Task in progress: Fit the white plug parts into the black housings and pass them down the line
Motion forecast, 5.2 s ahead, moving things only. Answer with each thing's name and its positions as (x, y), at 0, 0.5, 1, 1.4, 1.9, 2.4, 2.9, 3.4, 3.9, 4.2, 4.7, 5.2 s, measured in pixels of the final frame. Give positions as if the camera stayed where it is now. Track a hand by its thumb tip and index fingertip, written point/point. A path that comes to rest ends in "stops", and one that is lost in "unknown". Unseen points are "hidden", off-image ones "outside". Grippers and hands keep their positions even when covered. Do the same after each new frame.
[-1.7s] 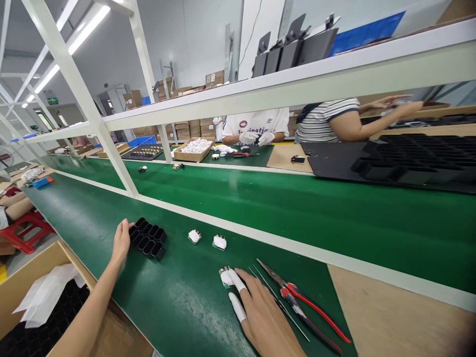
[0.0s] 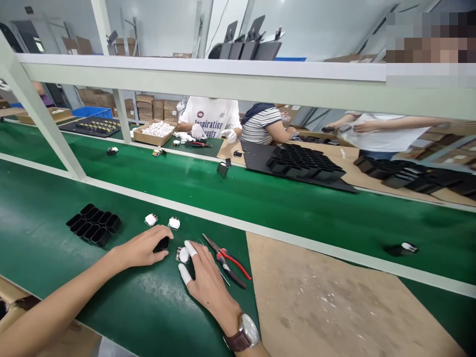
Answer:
black plastic housing: (161, 244) (166, 245) (166, 243) (166, 243) (165, 248) (168, 252) (169, 255) (169, 256) (170, 258) (168, 260) (165, 260) (167, 257)
white plug part: (182, 255) (186, 250) (185, 250) (185, 250) (187, 249) (184, 255) (178, 256) (178, 255) (178, 256) (176, 257) (173, 259) (173, 255)
thin metal tweezers: (220, 270) (220, 270) (220, 270) (220, 270) (220, 270) (220, 270) (220, 270) (220, 270) (220, 270) (220, 270) (220, 270) (209, 257)
left hand: (165, 251)/(173, 241) (167, 261)/(174, 229) (152, 231)/(154, 238) (162, 246)/(167, 223) (168, 257)/(174, 229) (171, 266)/(175, 245) (174, 263)/(179, 245) (174, 265)/(181, 246) (175, 267)/(183, 249) (178, 272)/(183, 253) (174, 265)/(182, 256) (168, 262)/(173, 254)
right hand: (185, 261)/(183, 241) (187, 262)/(189, 237) (189, 259)/(188, 241) (191, 257)/(188, 240) (191, 256)/(190, 238) (189, 261)/(189, 243) (185, 266)/(183, 244) (183, 265)/(182, 241) (181, 266)/(182, 242) (180, 270)/(178, 260) (181, 268)/(175, 262) (207, 256)/(203, 251)

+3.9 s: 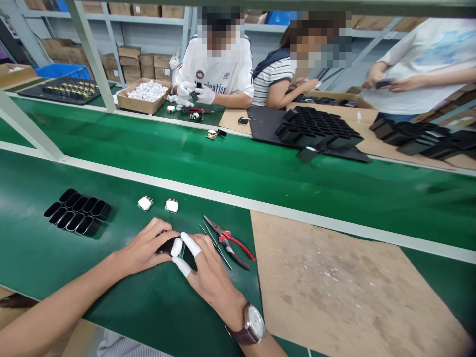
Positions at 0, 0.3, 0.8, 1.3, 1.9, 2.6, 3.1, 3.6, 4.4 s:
thin metal tweezers: (215, 246) (215, 246) (215, 246) (211, 240) (188, 247) (189, 248) (189, 247) (190, 247) (191, 252)
left hand: (174, 254)/(181, 236) (177, 260)/(182, 240) (173, 253)/(181, 243) (166, 249)/(171, 242) (163, 244)/(168, 237) (165, 245)/(170, 241) (166, 246)/(171, 242) (174, 250)/(175, 241) (176, 255)/(179, 243)
right hand: (181, 256)/(180, 232) (179, 260)/(177, 251) (181, 256)/(174, 252) (208, 240)/(204, 235) (197, 253)/(188, 251) (198, 255)/(191, 262) (197, 254)/(191, 261) (202, 256)/(193, 262) (195, 257)/(189, 265)

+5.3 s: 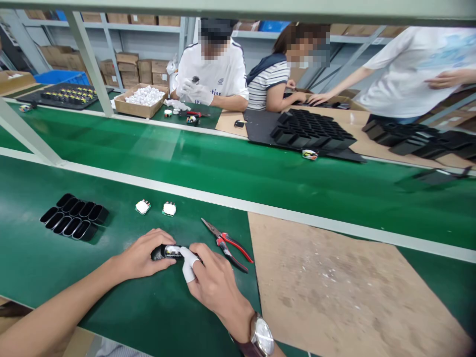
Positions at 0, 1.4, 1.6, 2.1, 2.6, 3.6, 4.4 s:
black plastic housing: (165, 253) (150, 253) (150, 251) (151, 250) (154, 251) (156, 246) (153, 235)
thin metal tweezers: (189, 254) (190, 243) stops
left hand: (173, 261)/(176, 248) (173, 260)/(176, 252) (172, 259)/(175, 252) (174, 260)/(175, 252) (174, 261)/(175, 252) (169, 262)/(170, 251) (160, 226)/(156, 230)
right hand: (193, 261)/(189, 271) (180, 261)/(171, 250) (180, 262)/(168, 249) (181, 260)/(170, 248) (189, 254)/(176, 241) (182, 261)/(173, 249) (191, 249)/(184, 240)

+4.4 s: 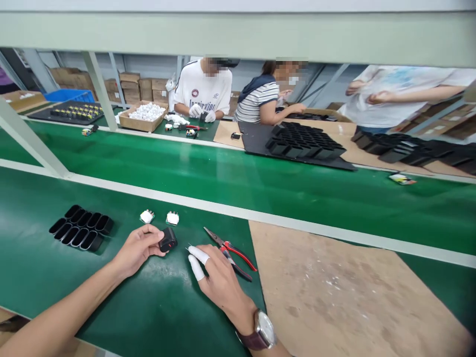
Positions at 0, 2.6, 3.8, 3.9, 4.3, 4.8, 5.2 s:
black plastic housing: (167, 239) (322, 210) stops
black plastic housing: (91, 242) hidden (91, 243) (90, 243) (157, 243) (165, 241) (169, 246)
white plug part: (173, 217) (173, 217) (178, 249) (177, 249) (179, 252) (182, 252) (182, 251)
right hand: (196, 258)/(189, 248) (204, 259)/(198, 252) (178, 257)/(182, 247) (181, 256)/(179, 247) (180, 260)/(178, 243) (190, 258)/(184, 241) (191, 262)/(188, 243)

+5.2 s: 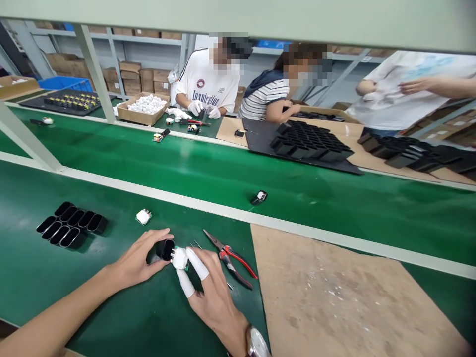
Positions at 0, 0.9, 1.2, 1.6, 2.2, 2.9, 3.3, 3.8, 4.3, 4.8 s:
black plastic housing: (165, 251) (165, 257) (165, 257) (166, 257) (165, 258) (163, 262) (162, 262) (161, 261) (163, 263) (166, 263)
white plug part: (179, 258) (175, 258) (175, 259) (175, 259) (175, 259) (172, 258) (168, 258) (168, 258) (170, 260) (171, 261)
thin metal tweezers: (213, 266) (213, 266) (213, 266) (213, 266) (213, 266) (213, 266) (213, 266) (213, 266) (191, 268) (191, 267)
left hand: (164, 258)/(169, 229) (165, 261)/(171, 232) (165, 261)/(171, 232) (166, 262)/(173, 233) (167, 262)/(174, 234) (168, 269)/(173, 238) (166, 268)/(174, 236) (164, 268)/(174, 235) (168, 267)/(174, 235) (170, 271)/(176, 237)
right hand: (188, 269)/(186, 250) (184, 271)/(182, 248) (184, 271)/(182, 248) (185, 271)/(180, 248) (184, 271)/(179, 250) (175, 277)/(171, 264) (178, 273)/(173, 256) (197, 261)/(195, 246) (197, 274)/(187, 273) (196, 273)/(186, 272)

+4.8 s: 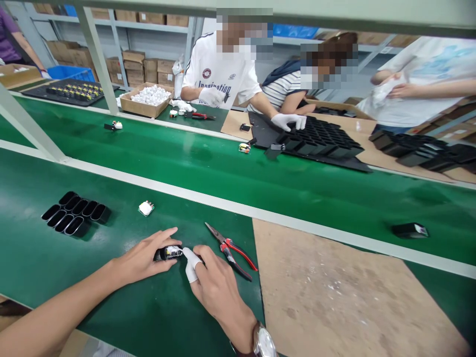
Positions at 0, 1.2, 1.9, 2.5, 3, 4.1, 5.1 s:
black plastic housing: (168, 253) (166, 249) (170, 251) (170, 252) (168, 253) (162, 178) (183, 195)
white plug part: (173, 251) (172, 247) (177, 249) (178, 250) (174, 250) hidden (187, 195)
white plug part: (146, 207) (146, 207) (146, 207) (146, 207) (146, 207) (146, 207) (169, 258)
thin metal tweezers: (192, 258) (191, 256) (192, 255) (201, 253) (218, 257) stops
left hand: (171, 260)/(179, 228) (163, 252)/(175, 227) (164, 252)/(176, 229) (171, 258)/(176, 233) (169, 259)/(172, 261) (159, 177)/(155, 178) (157, 254)/(165, 225)
right hand: (198, 263)/(187, 262) (203, 265)/(196, 273) (202, 264)/(196, 273) (211, 260)/(200, 260) (185, 261)/(174, 250) (215, 250)/(202, 241) (180, 263)/(178, 244)

